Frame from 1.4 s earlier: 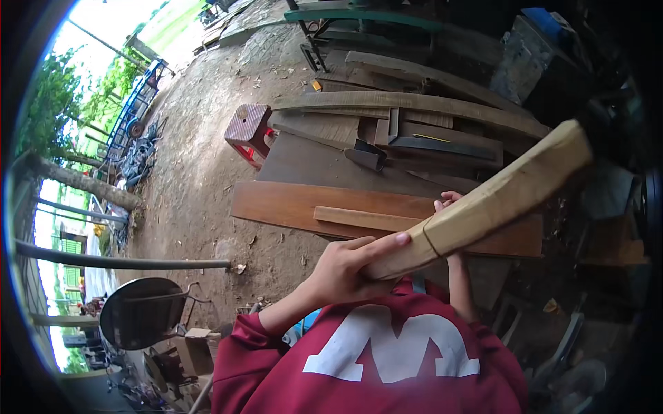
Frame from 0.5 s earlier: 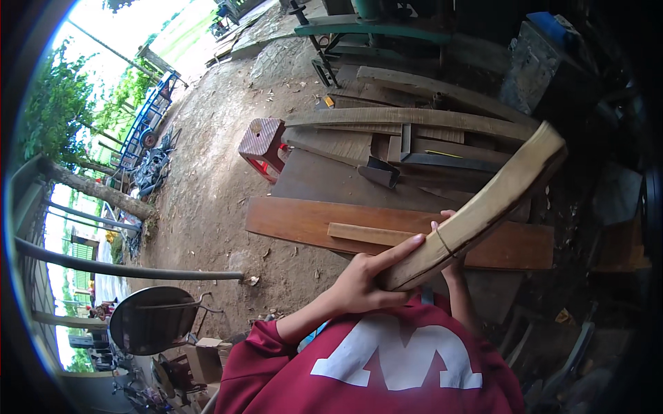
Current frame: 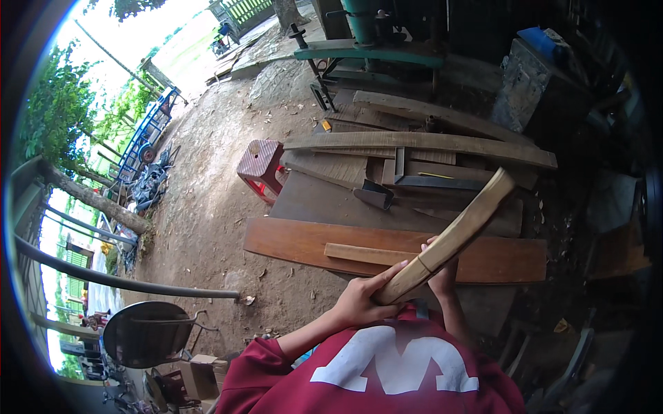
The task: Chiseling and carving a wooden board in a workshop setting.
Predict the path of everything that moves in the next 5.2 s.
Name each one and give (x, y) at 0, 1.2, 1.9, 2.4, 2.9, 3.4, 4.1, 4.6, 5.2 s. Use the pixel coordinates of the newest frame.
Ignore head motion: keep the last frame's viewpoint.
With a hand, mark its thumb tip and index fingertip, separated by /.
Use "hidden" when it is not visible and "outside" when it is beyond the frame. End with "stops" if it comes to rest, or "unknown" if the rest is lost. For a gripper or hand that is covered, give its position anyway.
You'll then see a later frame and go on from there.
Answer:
thick pale wooden stick used as a mallet: (450, 240) (395, 230) (374, 275) (369, 279) (349, 301) (369, 275) (384, 257) (387, 255) (460, 224)
wooden-handled chisel: hidden (447, 256) (474, 265) (440, 268) (401, 275) (472, 249) (482, 256) (482, 248) (483, 238)
short light-brown wooden batten: (375, 256) (375, 256) (375, 256) (375, 256) (375, 256) (413, 242) (401, 235) stops
left hand: (397, 308)/(404, 259) (376, 293)/(368, 262) (349, 319)/(347, 288) (338, 323)/(340, 293) (322, 336)/(326, 307) (331, 319)/(335, 286) (357, 299)/(357, 265) (360, 298)/(362, 265) (398, 307)/(400, 245)
right hand: (423, 250)/(429, 248) (432, 248)/(438, 245) (475, 257)/(477, 254) (423, 264)/(432, 261) (375, 288)/(379, 277) (460, 241)/(465, 245) (470, 248)/(477, 248) (477, 238)/(483, 241) (468, 233)/(473, 238)

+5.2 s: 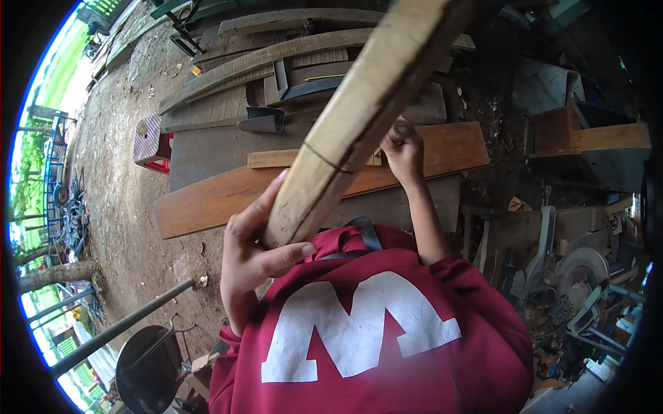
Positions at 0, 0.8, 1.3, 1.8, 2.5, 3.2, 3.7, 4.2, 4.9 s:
thick pale wooden stick used as a mallet: (357, 119) (369, 138) (368, 99) (379, 114) (346, 125) (300, 194) (306, 181) (307, 182) (355, 162)
wooden-handled chisel: (399, 131) (386, 132) (378, 132) (381, 131) (386, 130) (325, 168) (424, 148) (418, 150) hidden
left hand: (313, 250)/(287, 172) (312, 262)/(298, 201) (322, 259)/(309, 191) (334, 243)/(328, 196) (310, 214)/(299, 180) (290, 238)/(280, 219) (292, 235)/(281, 214) (294, 235)/(282, 216) (319, 259)/(302, 212)
right hand: (377, 129)/(385, 134) (364, 134)/(371, 127) (359, 134)/(371, 132) (370, 129)/(380, 130) (368, 129)/(376, 132) (300, 173)/(300, 166) (436, 123)/(438, 139) (433, 125)/(430, 138) (364, 122)/(377, 123)

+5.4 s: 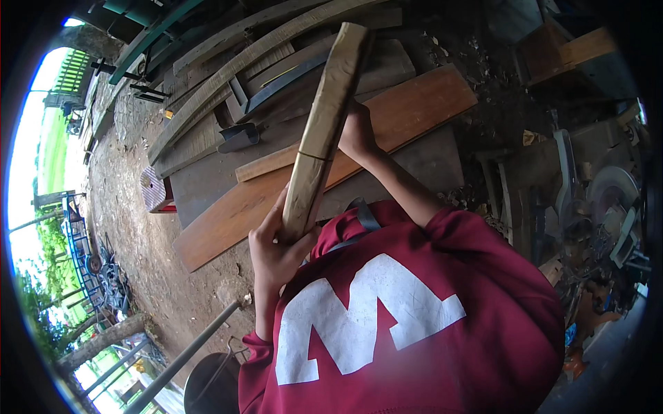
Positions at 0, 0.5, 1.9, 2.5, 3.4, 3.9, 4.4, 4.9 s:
thick pale wooden stick used as a mallet: (324, 132) (334, 115) (321, 131) (328, 121) (267, 157) (287, 124) (369, 124) (361, 107)
wooden-handled chisel: hidden hidden (354, 125) (355, 119) (356, 109) (358, 109) hidden hidden
left hand: (313, 233)/(289, 195) (320, 211)/(298, 176) (314, 228)/(293, 196) (315, 218)/(300, 185) (283, 244)/(264, 219) (288, 252)/(254, 201) (327, 265)/(301, 196) (314, 252)/(302, 176)
right hand: (316, 110)/(329, 105) (317, 113)/(322, 106) (339, 128)/(342, 101) (365, 102)/(357, 84) (326, 108)/(344, 115) (330, 106)/(347, 113) (352, 98)/(358, 99) (342, 107)/(353, 110)

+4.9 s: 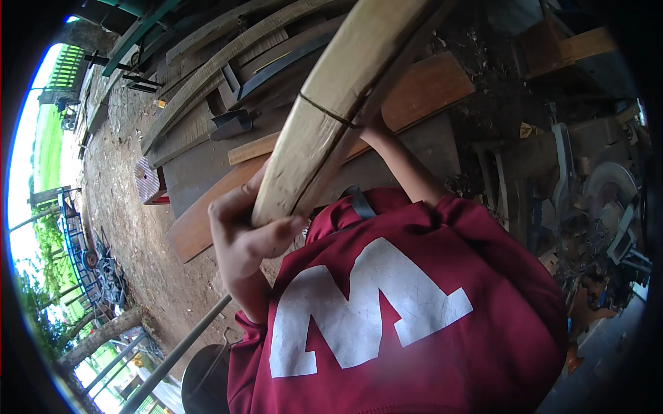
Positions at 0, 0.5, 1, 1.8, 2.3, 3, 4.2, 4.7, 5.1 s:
thick pale wooden stick used as a mallet: (347, 88) (321, 92) (248, 154) (262, 186) (265, 185) (266, 183) (270, 185) (269, 172) (319, 78)
wooden-handled chisel: hidden hidden (304, 124) (292, 147) (293, 132) (369, 99) (379, 94) (356, 82) hidden
left hand: (300, 239)/(287, 161) (297, 204)/(284, 173) (254, 245)/(266, 230) (265, 225)/(265, 219) (270, 226)/(268, 218) (274, 225)/(268, 216) (277, 230)/(265, 218) (288, 226)/(287, 223) (303, 228)/(310, 192)
right hand: (332, 93)/(343, 96) (309, 99)/(323, 101) (288, 128)/(296, 119) (262, 165)/(262, 156) (262, 147)/(273, 134) (379, 69)/(378, 87) (399, 57)/(394, 75) (331, 74)/(348, 85) (328, 78)/(339, 82)

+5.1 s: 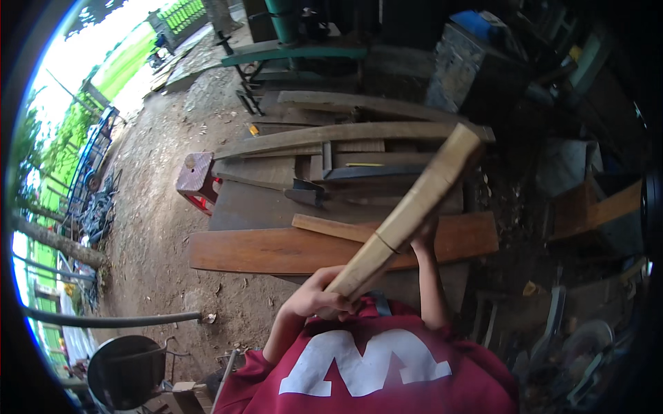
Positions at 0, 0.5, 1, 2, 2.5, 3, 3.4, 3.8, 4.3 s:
thick pale wooden stick used as a mallet: (412, 212) (409, 238) (408, 231) (434, 248) (435, 233) (430, 218) (409, 217) (425, 226) (438, 227)
left hand: (349, 307)/(364, 285) (376, 285)/(382, 279) (382, 277)/(385, 272) (404, 291)/(400, 280) (396, 285)/(402, 276) (391, 266)/(398, 270) (381, 269)/(389, 270) (384, 274)/(394, 275) (385, 280)/(398, 278)
right hand: (408, 206)/(413, 212) (400, 217)/(409, 225) (408, 217)/(414, 222) (407, 211)/(414, 219) (411, 211)/(418, 219) (414, 214)/(421, 223) (422, 225)/(424, 219) (413, 215)/(420, 223) (408, 219)/(415, 227)

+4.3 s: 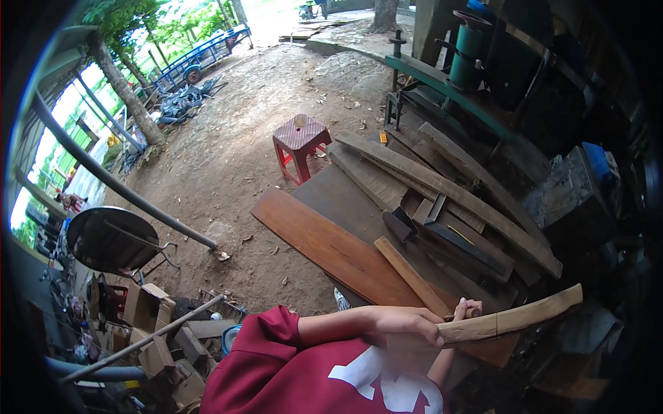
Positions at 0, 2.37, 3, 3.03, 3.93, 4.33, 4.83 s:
thick pale wooden stick used as a mallet: (499, 324) (422, 231) (359, 257) stops
wooden-handled chisel: (468, 310) (434, 295) (420, 290) (423, 291) (471, 336) (474, 330) (472, 323)
left hand: (440, 341)/(444, 344) (377, 285)/(379, 283) (334, 292)/(329, 292) (334, 292)/(330, 292) (331, 292)/(325, 292) (331, 294)/(324, 293) (332, 299)/(324, 294)
right hand: (463, 299)/(464, 309) (427, 286)/(434, 289) (401, 283)/(413, 279) (409, 284)/(421, 282) (495, 343)/(479, 341) (486, 323)/(471, 328) (490, 307)/(478, 321)

